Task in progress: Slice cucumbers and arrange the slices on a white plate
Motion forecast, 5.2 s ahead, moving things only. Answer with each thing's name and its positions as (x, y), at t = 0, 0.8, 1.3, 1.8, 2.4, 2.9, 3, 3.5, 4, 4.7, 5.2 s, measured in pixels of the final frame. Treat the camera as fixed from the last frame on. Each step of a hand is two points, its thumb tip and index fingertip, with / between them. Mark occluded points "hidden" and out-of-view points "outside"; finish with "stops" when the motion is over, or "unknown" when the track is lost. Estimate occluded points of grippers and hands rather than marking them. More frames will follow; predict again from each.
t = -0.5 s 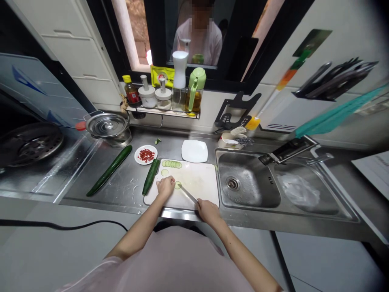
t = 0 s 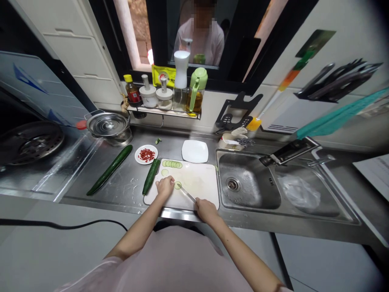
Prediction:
kitchen knife: (190, 197) (188, 195) (197, 202) (201, 195) (201, 192) (202, 190) (202, 190) (203, 191) (193, 193) (190, 194) (188, 193)
cucumber slice: (178, 186) (178, 186) (179, 185) (178, 185) (167, 174) hidden hidden hidden hidden hidden hidden
cucumber slice: (179, 165) (179, 165) (179, 165) (179, 165) (179, 165) (179, 165) (179, 165) (181, 166) (178, 181) stops
left hand: (172, 183)/(173, 182) (172, 183)/(173, 182) (176, 183)/(176, 182) (174, 182)/(176, 182) (162, 171)/(165, 171) (174, 167)/(174, 165) (177, 166)/(177, 163) (179, 165)/(180, 166) (174, 179)/(176, 178) stops
right hand: (198, 204)/(197, 205) (198, 203)/(195, 203) (205, 209)/(204, 210) (208, 202)/(207, 203) (208, 201)/(207, 203) (209, 199)/(207, 200) (209, 199)/(207, 199) (209, 200)/(208, 201) (200, 201)/(200, 203) (197, 201)/(196, 202) (196, 200)/(194, 200)

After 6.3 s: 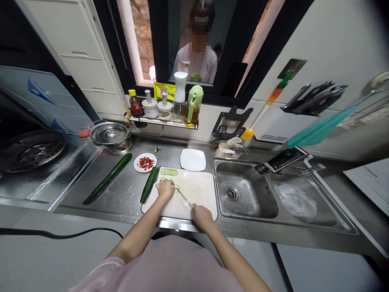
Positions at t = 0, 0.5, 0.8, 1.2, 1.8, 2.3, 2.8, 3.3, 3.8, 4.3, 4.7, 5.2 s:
kitchen knife: (187, 201) (193, 208) (197, 202) (198, 200) (198, 200) (198, 198) (197, 199) (200, 199) (204, 201) (201, 200) (199, 201) (192, 204)
cucumber slice: (176, 188) (178, 189) (177, 190) (170, 192) (163, 185) stops
cucumber slice: (176, 173) (176, 173) (176, 173) (176, 173) (176, 173) (176, 173) (176, 173) (176, 173) (176, 173) (176, 173) (180, 181) (177, 192)
left hand: (173, 187)/(173, 185) (172, 188)/(175, 185) (173, 190)/(175, 190) (166, 191)/(168, 192) (159, 183)/(161, 183) (159, 180)/(161, 181) (158, 180)/(161, 181) (168, 176)/(169, 174) (175, 172)/(175, 170) (174, 170)/(174, 172) (178, 180)/(177, 180) (172, 191)/(173, 189)
right hand: (195, 210)/(194, 210) (200, 216)/(199, 218) (203, 212)/(204, 214) (203, 209)/(203, 209) (203, 208)/(204, 209) (203, 207)/(203, 207) (202, 207)/(202, 207) (206, 209)/(206, 209) (209, 211)/(209, 211) (207, 210)/(207, 211) (205, 210)/(205, 211) (199, 213)/(199, 214)

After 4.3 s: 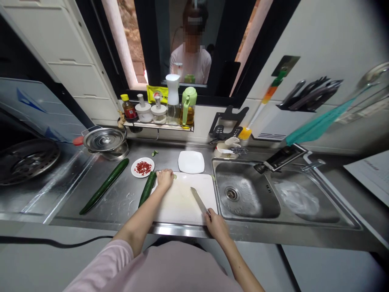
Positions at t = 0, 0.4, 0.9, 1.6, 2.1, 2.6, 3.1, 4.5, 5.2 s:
kitchen knife: (201, 204) (199, 205) (191, 209) (188, 210) (188, 209) (188, 209) (187, 208) (187, 210) (196, 207)
cucumber slice: (174, 177) (179, 185) (176, 196) stops
left hand: (172, 174)/(172, 176) (176, 184)/(175, 184) (170, 195)/(172, 193) stops
right hand: (206, 214)/(207, 215) (205, 214)/(205, 215) (199, 217)/(199, 219) (196, 217)/(196, 219) (196, 217)/(196, 219) (196, 218)/(196, 219) (194, 215)/(193, 215) (196, 218)/(194, 218) (203, 217)/(203, 217)

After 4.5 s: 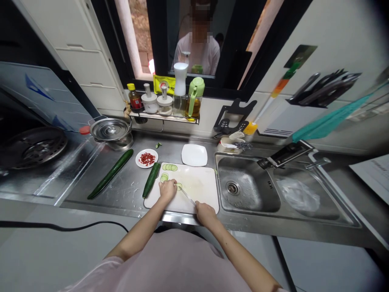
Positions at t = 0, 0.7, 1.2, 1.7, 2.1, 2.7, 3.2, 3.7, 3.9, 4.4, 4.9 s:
kitchen knife: (190, 200) (198, 198) (201, 193) (199, 193) (198, 193) (197, 187) (200, 186) (194, 182) (188, 183) (194, 184) (191, 190)
cucumber slice: (179, 187) (179, 186) (179, 187) (166, 182) (165, 182) hidden hidden hidden hidden hidden hidden
cucumber slice: (174, 168) (174, 168) (174, 168) (174, 168) (174, 168) (174, 168) (174, 168) (174, 168) (175, 169) (181, 176) (180, 181)
left hand: (175, 185)/(176, 184) (175, 184)/(176, 184) (175, 185)/(177, 185) (162, 179)/(164, 181) (160, 179)/(163, 179) (171, 176)/(170, 172) (173, 168)/(173, 165) (173, 169)/(173, 166) (172, 169)/(173, 167) (176, 174)/(177, 172) (175, 178)/(177, 178)
right hand: (198, 207)/(196, 207) (204, 207)/(204, 207) (207, 203)/(207, 202) (205, 202)/(205, 203) (204, 202)/(204, 204) (202, 196)/(202, 198) (204, 195)/(204, 197) (199, 191)/(198, 192) (194, 190)/(192, 191) (201, 192)/(199, 194) (198, 197)/(197, 200)

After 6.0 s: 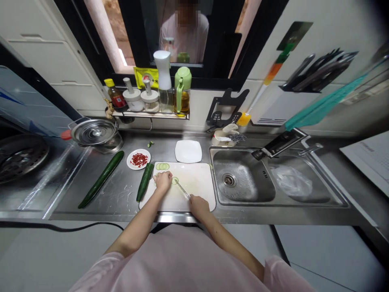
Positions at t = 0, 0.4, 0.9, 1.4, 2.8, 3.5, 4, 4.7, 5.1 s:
kitchen knife: (185, 192) (183, 191) (183, 190) (183, 191) (199, 189) stops
cucumber slice: (175, 180) (175, 180) (175, 180) (175, 180) (175, 181) (162, 186) (158, 185) stops
left hand: (170, 177)/(171, 177) (170, 177)/(171, 177) (170, 177)/(172, 177) (170, 177)/(172, 177) (173, 179)/(173, 178) (159, 185)/(160, 185) (154, 184)/(155, 184) stops
right hand: (192, 200)/(191, 201) (191, 198)/(189, 199) (191, 198)/(188, 198) (191, 199)/(189, 199) (203, 198)/(203, 198) stops

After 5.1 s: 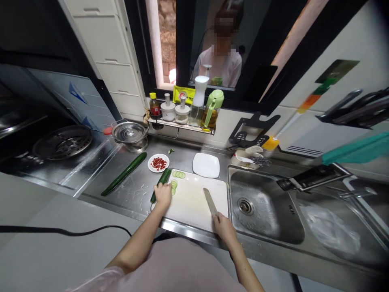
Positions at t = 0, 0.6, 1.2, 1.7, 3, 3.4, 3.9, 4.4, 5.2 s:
kitchen knife: (211, 205) (211, 205) (211, 205) (210, 205) (201, 213) (200, 213) (200, 213) (199, 210) (198, 209)
cucumber slice: (182, 175) (182, 175) (183, 175) (191, 189) (189, 197) stops
left hand: (169, 188)/(171, 188) (179, 176)/(180, 172) (180, 173)/(182, 173) (187, 187)/(187, 185) (185, 191)/(186, 191) stops
right hand: (215, 215)/(215, 216) (215, 216)/(214, 218) (215, 216)/(215, 218) (215, 216)/(215, 218) (207, 223)/(207, 225) (207, 224)/(207, 224) (207, 223)/(206, 223) (206, 220)/(204, 220) (206, 220)/(203, 219)

